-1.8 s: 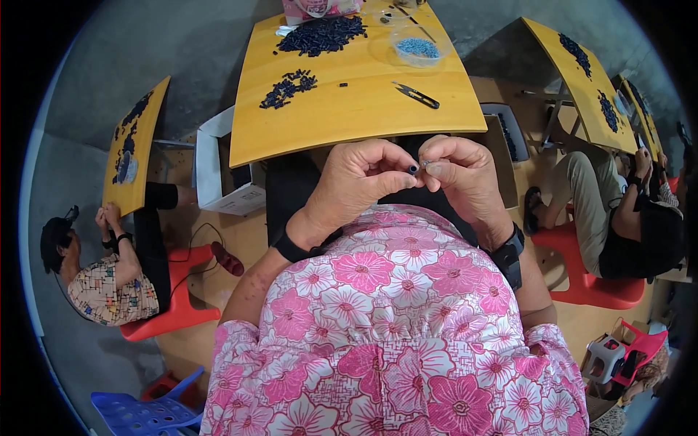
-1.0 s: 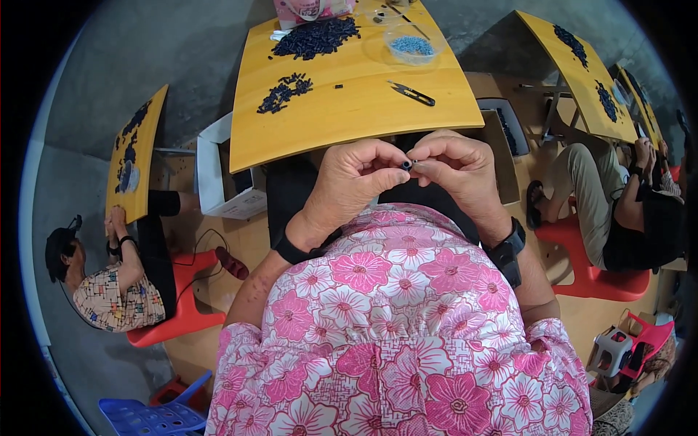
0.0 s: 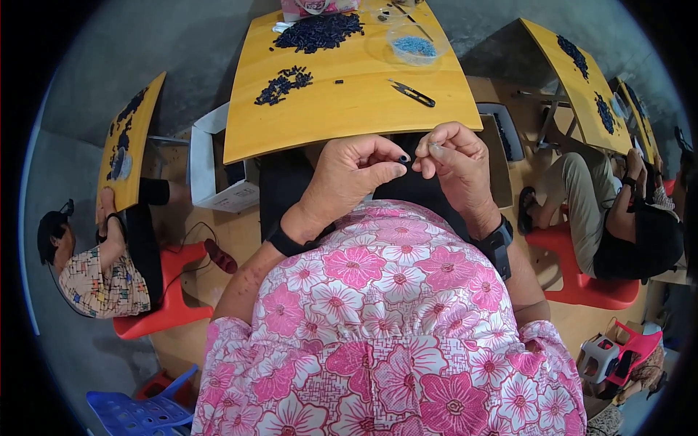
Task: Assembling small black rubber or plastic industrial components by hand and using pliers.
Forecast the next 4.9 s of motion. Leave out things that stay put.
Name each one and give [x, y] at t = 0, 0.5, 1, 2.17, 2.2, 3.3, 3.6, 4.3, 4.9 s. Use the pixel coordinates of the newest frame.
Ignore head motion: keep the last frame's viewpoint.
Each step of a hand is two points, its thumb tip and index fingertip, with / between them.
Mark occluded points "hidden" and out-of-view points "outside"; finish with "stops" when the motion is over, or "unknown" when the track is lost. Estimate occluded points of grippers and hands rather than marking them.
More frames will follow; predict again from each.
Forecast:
small black plastic sleeve: [404, 158] [404, 160] [406, 162] [405, 164] [405, 163] [342, 137] [353, 134] stops
left hand: [397, 170]/[402, 159] [400, 171]/[404, 161] [397, 171]/[401, 164] [400, 171]/[403, 168] [400, 171]/[403, 168] [341, 144]/[342, 140] [349, 141]/[351, 136] stops
right hand: [434, 146]/[431, 143] [431, 150]/[422, 147] [421, 156]/[414, 151] [415, 161]/[405, 151] [415, 161]/[404, 152] [411, 98]/[413, 98] [403, 84]/[403, 81] [393, 83]/[393, 81] [384, 90]/[381, 85]

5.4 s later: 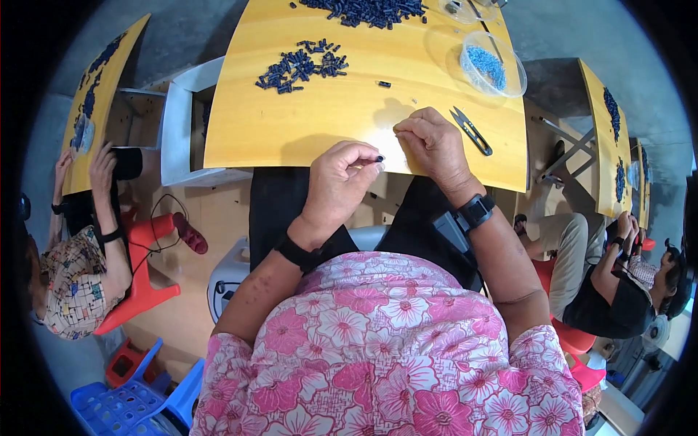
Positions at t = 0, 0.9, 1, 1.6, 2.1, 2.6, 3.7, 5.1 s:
small black plastic sleeve: [380, 159] [377, 175] [379, 173] [398, 177] [403, 184] [406, 191] [403, 192] [352, 134]
tiny metal spring: hidden hidden hidden [405, 170] [409, 178] [409, 184] hidden hidden
left hand: [376, 167]/[377, 158] [375, 185]/[377, 177] [376, 183]/[379, 175] [396, 188]/[399, 178] [399, 196]/[401, 185] [398, 199]/[397, 190] [400, 199]/[397, 192] [350, 143]/[348, 135]
right hand: [402, 134]/[400, 127] [418, 137]/[416, 125] [421, 143]/[421, 126] [411, 180]/[410, 159] [421, 185]/[422, 161] [419, 190]/[418, 170] [414, 196]/[410, 185] [357, 83]/[355, 75]

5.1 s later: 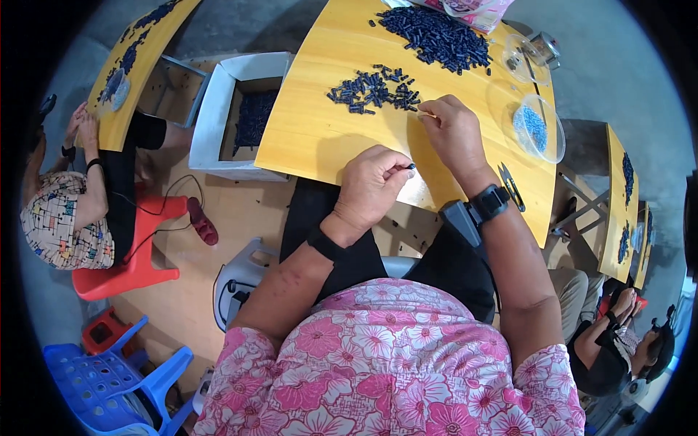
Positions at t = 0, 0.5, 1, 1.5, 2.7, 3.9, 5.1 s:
small black plastic sleeve: [410, 166] [413, 168] [408, 165] [423, 204] [455, 239] [454, 236] [445, 232]
small black plastic plug: hidden [412, 110] [418, 133] [448, 189] [460, 233] [455, 232] [446, 227]
left hand: [406, 173]/[405, 166] [408, 174]/[406, 168] [405, 172]/[404, 167] [419, 215]/[420, 206] [449, 248]/[451, 245] [452, 244]/[449, 242] [438, 236]/[442, 232]
right hand: [424, 118]/[423, 110] [417, 112]/[421, 113] [423, 134]/[421, 131] [452, 194]/[445, 186] [465, 235]/[459, 227] [459, 234]/[454, 227] [439, 244]/[444, 221]

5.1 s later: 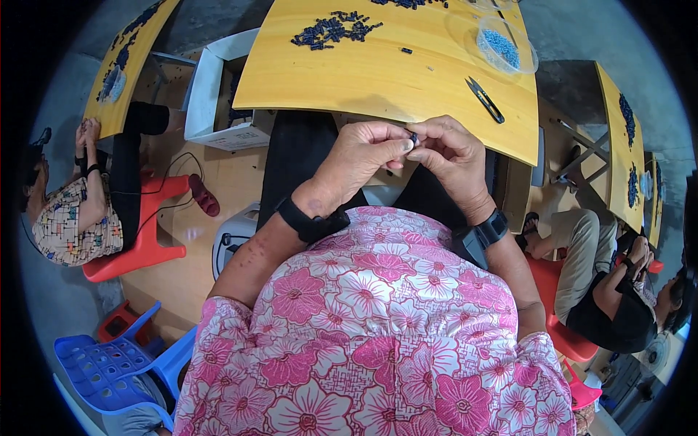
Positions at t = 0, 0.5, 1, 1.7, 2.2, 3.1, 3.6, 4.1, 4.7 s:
small black plastic sleeve: [414, 142] [415, 139] [417, 144] [420, 142] [464, 136] [527, 130] hidden hidden hidden
small black plastic plug: [414, 136] [414, 133] [417, 136] [420, 133] [465, 128] [531, 126] hidden hidden hidden
left hand: [406, 144]/[413, 144] [408, 140]/[413, 141] [423, 169]/[424, 121] [431, 167]/[430, 117] [431, 167]/[428, 119] [397, 146]/[389, 89] [396, 137]/[406, 107] [369, 109]/[380, 93] [376, 115]/[381, 98]
right hand: [411, 156]/[410, 129] [408, 153]/[410, 123] [416, 156]/[416, 127] [418, 155]/[417, 124] [418, 158]/[417, 127] [524, 134]/[529, 116] [533, 189]/[541, 180] [476, 93]/[471, 83] [417, 61]/[412, 53]

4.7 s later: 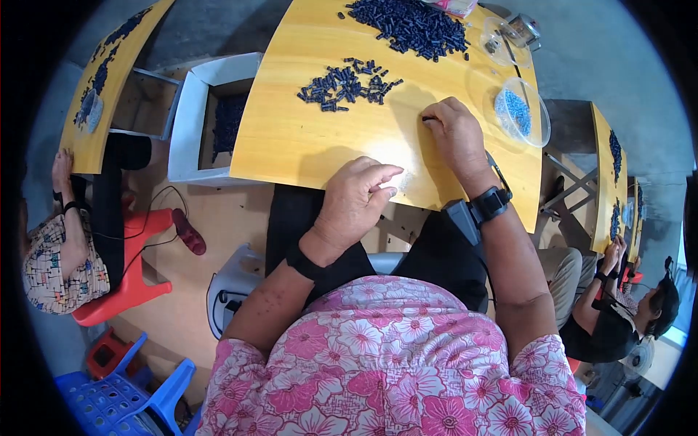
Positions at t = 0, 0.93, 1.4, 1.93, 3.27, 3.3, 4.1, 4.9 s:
small black plastic sleeve: [426, 118] [435, 211] [432, 214] [411, 197] [417, 199] [418, 199] [423, 213] [418, 214]
tiny metal spring: [453, 145] [453, 145] [453, 145] [454, 145] [426, 200] [426, 200] [431, 215] hidden
left hand: [390, 191]/[397, 173] [421, 214]/[427, 194] [420, 215]/[425, 203] [404, 200]/[406, 193] [407, 202]/[409, 192] [408, 202]/[410, 192] [416, 213]/[415, 205] [412, 209]/[406, 203]
right hand: [432, 124]/[428, 115] [431, 210]/[436, 195] [428, 211]/[434, 194] [457, 152]/[455, 149] [430, 195]/[429, 185] [430, 195]/[429, 186] [431, 212]/[430, 199] [425, 212]/[428, 205]

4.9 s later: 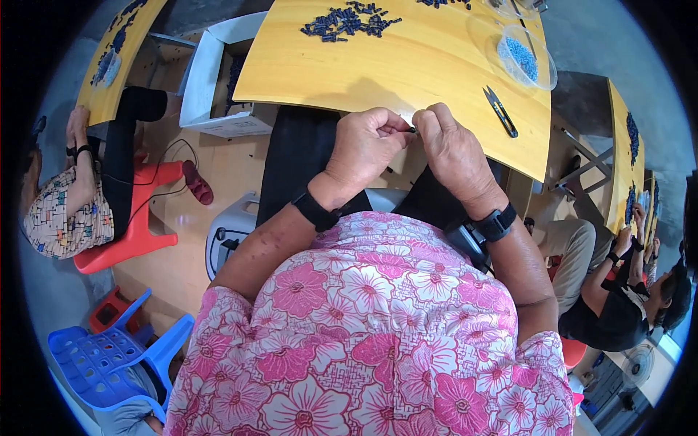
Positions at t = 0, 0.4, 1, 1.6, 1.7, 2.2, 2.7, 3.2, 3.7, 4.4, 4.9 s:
right hand: [423, 136]/[425, 128] [423, 138]/[417, 122] [424, 129]/[419, 127] [421, 135]/[419, 132] [422, 136]/[421, 133] [426, 138]/[425, 137] [427, 137]/[428, 137] [427, 145]/[427, 142] [428, 144]/[424, 131] [427, 145]/[418, 129] [411, 149]/[412, 126]

